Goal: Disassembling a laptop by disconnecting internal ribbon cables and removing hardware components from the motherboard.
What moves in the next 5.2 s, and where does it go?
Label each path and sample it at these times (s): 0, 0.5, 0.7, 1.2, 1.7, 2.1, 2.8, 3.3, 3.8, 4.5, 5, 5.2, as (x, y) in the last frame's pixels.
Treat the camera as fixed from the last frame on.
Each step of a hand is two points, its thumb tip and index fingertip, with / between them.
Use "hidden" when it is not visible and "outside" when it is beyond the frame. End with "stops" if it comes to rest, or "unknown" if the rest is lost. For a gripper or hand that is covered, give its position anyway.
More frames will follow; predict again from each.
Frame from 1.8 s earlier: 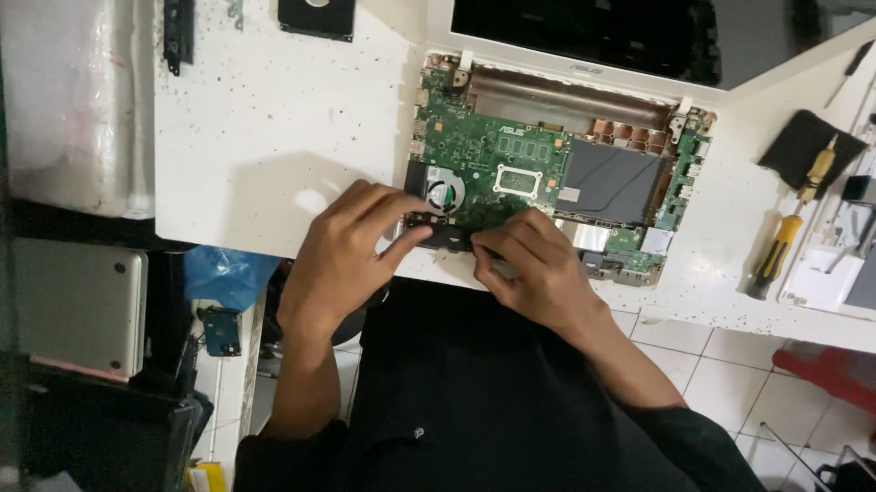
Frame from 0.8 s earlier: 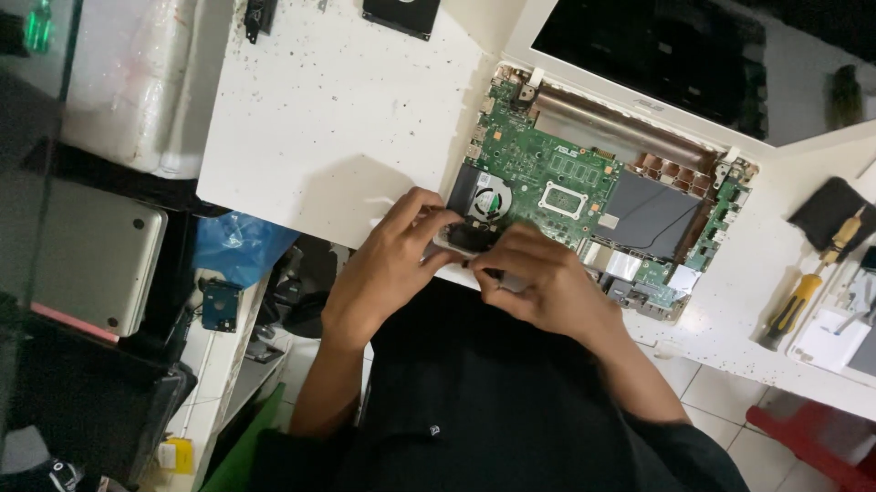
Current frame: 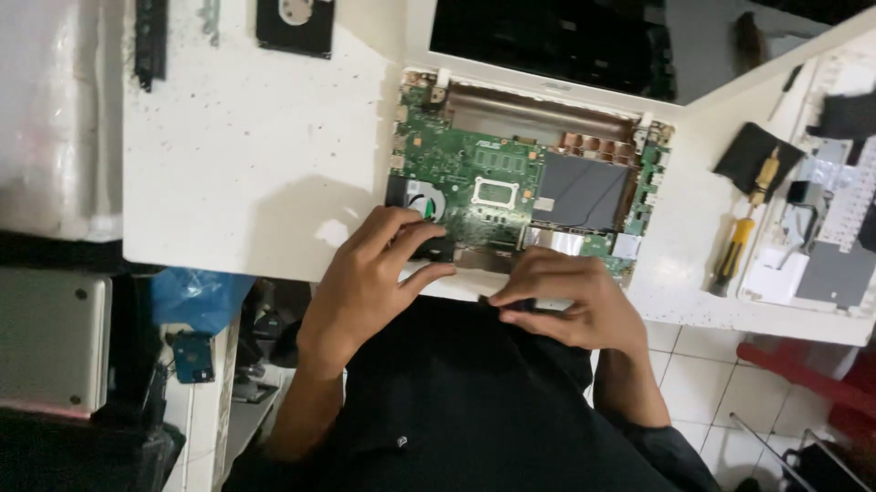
long black speaker module: (433, 250) (490, 259) stops
black plastic pry tool: (508, 303) (618, 291) (620, 292) (616, 288) hidden hidden (646, 313) (612, 275) (602, 278) (594, 271) hidden hidden
silver ribbon cable: (553, 242) (553, 242) (553, 242) (553, 242) (553, 242) (553, 242) hidden hidden hidden hidden (559, 236) (570, 242)
left hand: (453, 268)/(447, 232) (577, 274)/(578, 262) (574, 264)/(580, 250) (556, 258)/(567, 227) (557, 254)/(549, 241) (567, 264)/(574, 226) (667, 279)/(672, 267) (642, 231)/(645, 225) (555, 247)/(560, 244) (555, 256)/(548, 251) (564, 258)/(560, 242) (606, 258)/(618, 250)
right hand: (497, 315)/(491, 309) (599, 285)/(602, 281) (597, 287)/(599, 284) (597, 284)/(601, 291) (564, 256)/(582, 232) (576, 259)/(592, 238) (642, 316)/(621, 294) (587, 268)/(587, 265) (576, 271)/(575, 271) (595, 281)/(589, 280) (606, 283)/(610, 276) (610, 287)/(616, 275)

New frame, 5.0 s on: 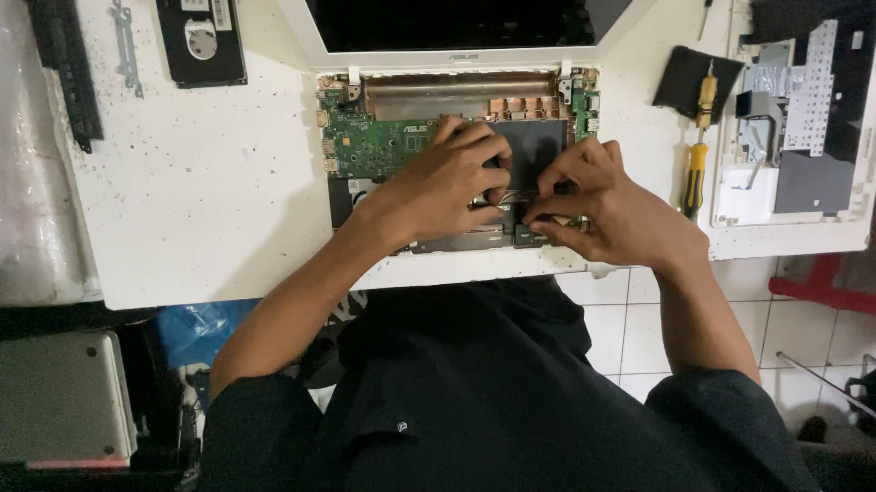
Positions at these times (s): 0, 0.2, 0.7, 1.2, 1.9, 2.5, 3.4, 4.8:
silver ribbon cable: (504, 198) (517, 201) (552, 207) (551, 211) stops
left hand: (497, 215)/(486, 200) (535, 206)/(542, 194) (560, 220)/(581, 199) (561, 221)/(573, 208) (550, 200)/(561, 199) (544, 189)/(563, 196) (540, 190)/(563, 210) (543, 188)/(560, 209)
right hand: (532, 229)/(537, 221) (541, 232)/(546, 220) (549, 254)/(550, 242) (544, 248)/(548, 241) (514, 225)/(516, 222) (538, 237)/(533, 228) (489, 244)/(478, 238) (453, 269)/(455, 267)

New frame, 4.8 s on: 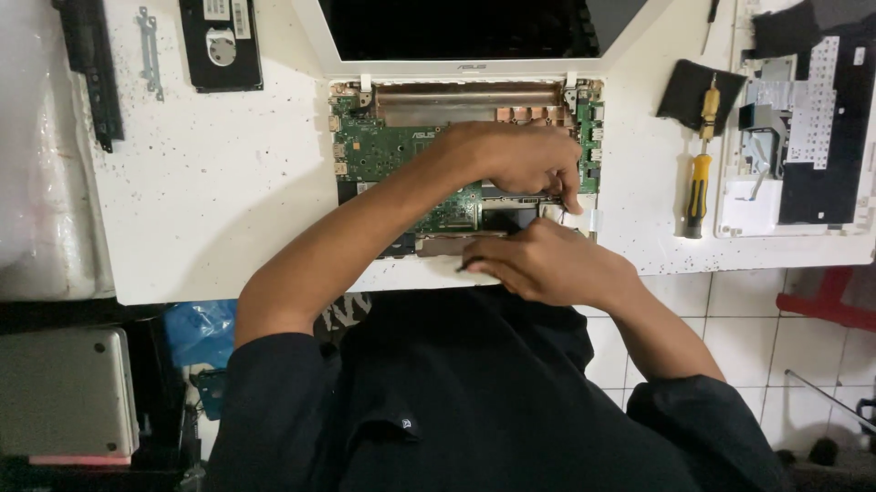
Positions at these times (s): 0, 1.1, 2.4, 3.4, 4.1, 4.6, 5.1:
black plastic pry tool: (471, 264) hidden hidden hidden (493, 240) (485, 207) (615, 147)
silver ribbon cable: (552, 213) (553, 215) (549, 215) hidden (553, 206) (533, 209) (514, 212)
left hand: (551, 192)/(568, 212) (552, 193)/(567, 211) (546, 187)/(561, 209) (551, 187)/(565, 206) (574, 186)/(571, 199) (394, 181)/(400, 173) (340, 233)/(340, 222)
right hand: (462, 264)/(463, 264) (414, 286)/(411, 283) (500, 256)/(497, 259) (583, 212)/(565, 213) (497, 239)/(488, 236) (477, 216)/(466, 207) (623, 149)/(606, 151)

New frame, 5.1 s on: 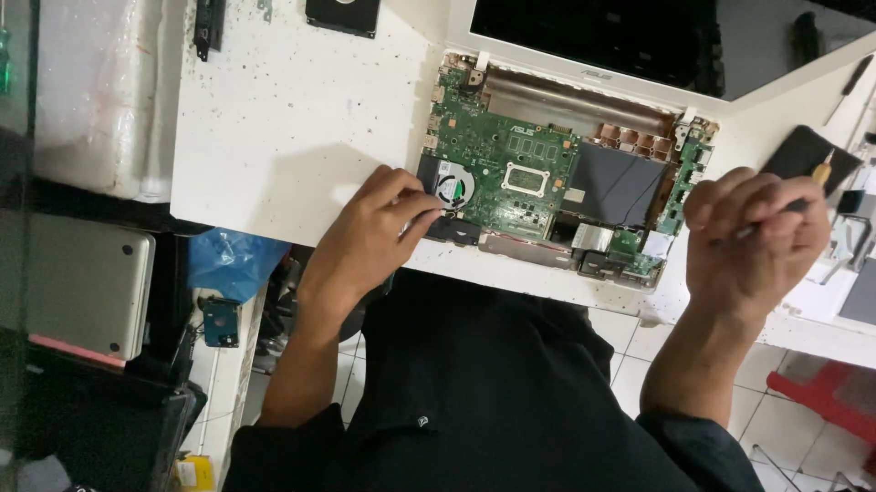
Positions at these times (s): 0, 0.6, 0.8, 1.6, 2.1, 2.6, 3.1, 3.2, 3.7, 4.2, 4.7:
black plastic pry tool: (772, 217) (739, 219) (706, 227) (698, 224) stops
left hand: (435, 218)/(437, 206) (443, 201)/(461, 209) (453, 194)/(457, 209) (464, 240)/(438, 220) (450, 240)/(420, 212) (450, 241)/(418, 214) (440, 244)/(419, 211) (440, 242)/(419, 210) (435, 242)/(421, 213) (436, 236)/(434, 207) (468, 237)/(468, 218)
right hand: (786, 223)/(754, 216) (775, 220)/(788, 233) (738, 223)/(749, 238) (471, 218)/(472, 215) (450, 213)/(437, 215) (466, 211)/(441, 214) (443, 223)/(444, 217) (447, 229)/(451, 223) (457, 243)/(463, 222) (455, 241)/(465, 215) (487, 243)/(489, 209)

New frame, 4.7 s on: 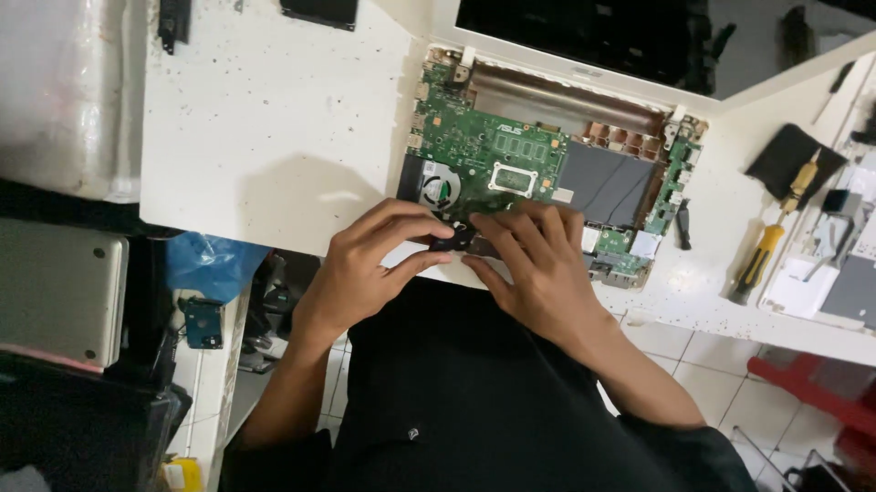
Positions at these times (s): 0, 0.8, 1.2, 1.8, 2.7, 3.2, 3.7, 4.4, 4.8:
long black speaker module: (453, 238) (461, 240) (469, 241) (483, 242) (508, 249) (517, 251) (523, 251) (513, 271) (528, 298)
wide black speaker module: (605, 269) (605, 269) (605, 269) (605, 269) hidden hidden hidden (596, 246) (614, 270)
left hand: (449, 251)/(449, 231) (447, 241)/(442, 232) (460, 247)/(455, 241) (473, 245)/(464, 237) (494, 246)/(480, 237) (503, 250)/(490, 237) (508, 249)/(494, 236) (490, 266)/(478, 252) (521, 291)/(538, 247)
right hand: (470, 253)/(471, 219) (517, 243)/(522, 243) (487, 236)/(493, 235) (505, 235)/(511, 232) (548, 249)/(555, 248) (578, 258)/(585, 259) (581, 252)/(582, 252) (619, 260)/(617, 252) (652, 307)/(645, 289)

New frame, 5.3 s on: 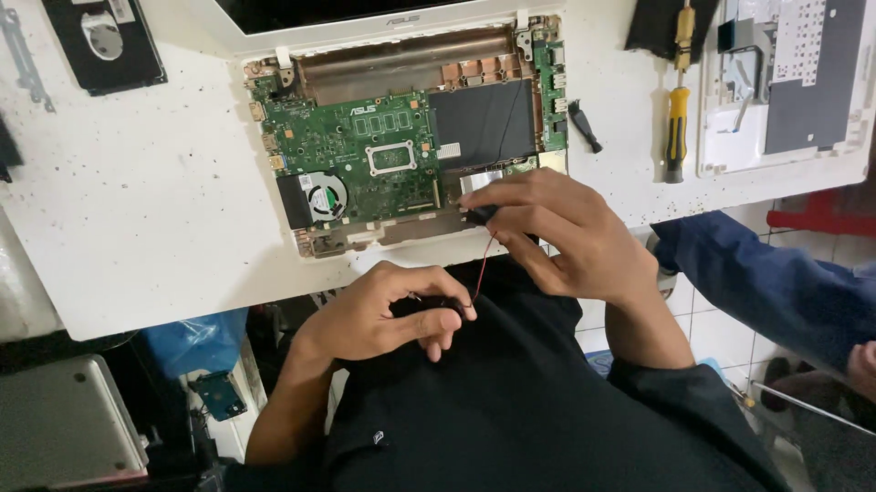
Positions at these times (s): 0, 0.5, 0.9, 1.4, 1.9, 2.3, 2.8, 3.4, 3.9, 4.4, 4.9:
long black speaker module: (424, 306) (421, 283) (413, 271) (426, 228) (446, 185) (450, 192) (428, 209) (428, 218) (452, 226) (456, 238) (463, 251)
wide black speaker module: (487, 215) (466, 260) (477, 267) (500, 213) (510, 191) (520, 194) (476, 143) (489, 123) (511, 197) (495, 234) (497, 246)
black plastic pry tool: (584, 126) (584, 126) (584, 126) (604, 130) (478, 218) (526, 260) (588, 117) hidden hidden hidden hidden
left hand: (458, 320)/(468, 319) (462, 298)/(468, 246) (447, 267)/(456, 278) (472, 198)/(484, 208) (496, 168)/(490, 185) (495, 177)/(505, 199) (472, 185)/(468, 217) (467, 189)/(470, 223) (498, 260)/(496, 196) (495, 249)/(496, 247) (497, 265)/(501, 243)
right hand: (496, 229)/(492, 230) (481, 285)/(471, 270) (517, 257)/(508, 237) (608, 142)/(612, 136) (469, 240)/(468, 243) (503, 291)/(500, 274) (590, 105)/(576, 106) (490, 154)/(506, 100) (526, 205)/(540, 190) (550, 138)/(525, 123) (464, 114)/(458, 113)

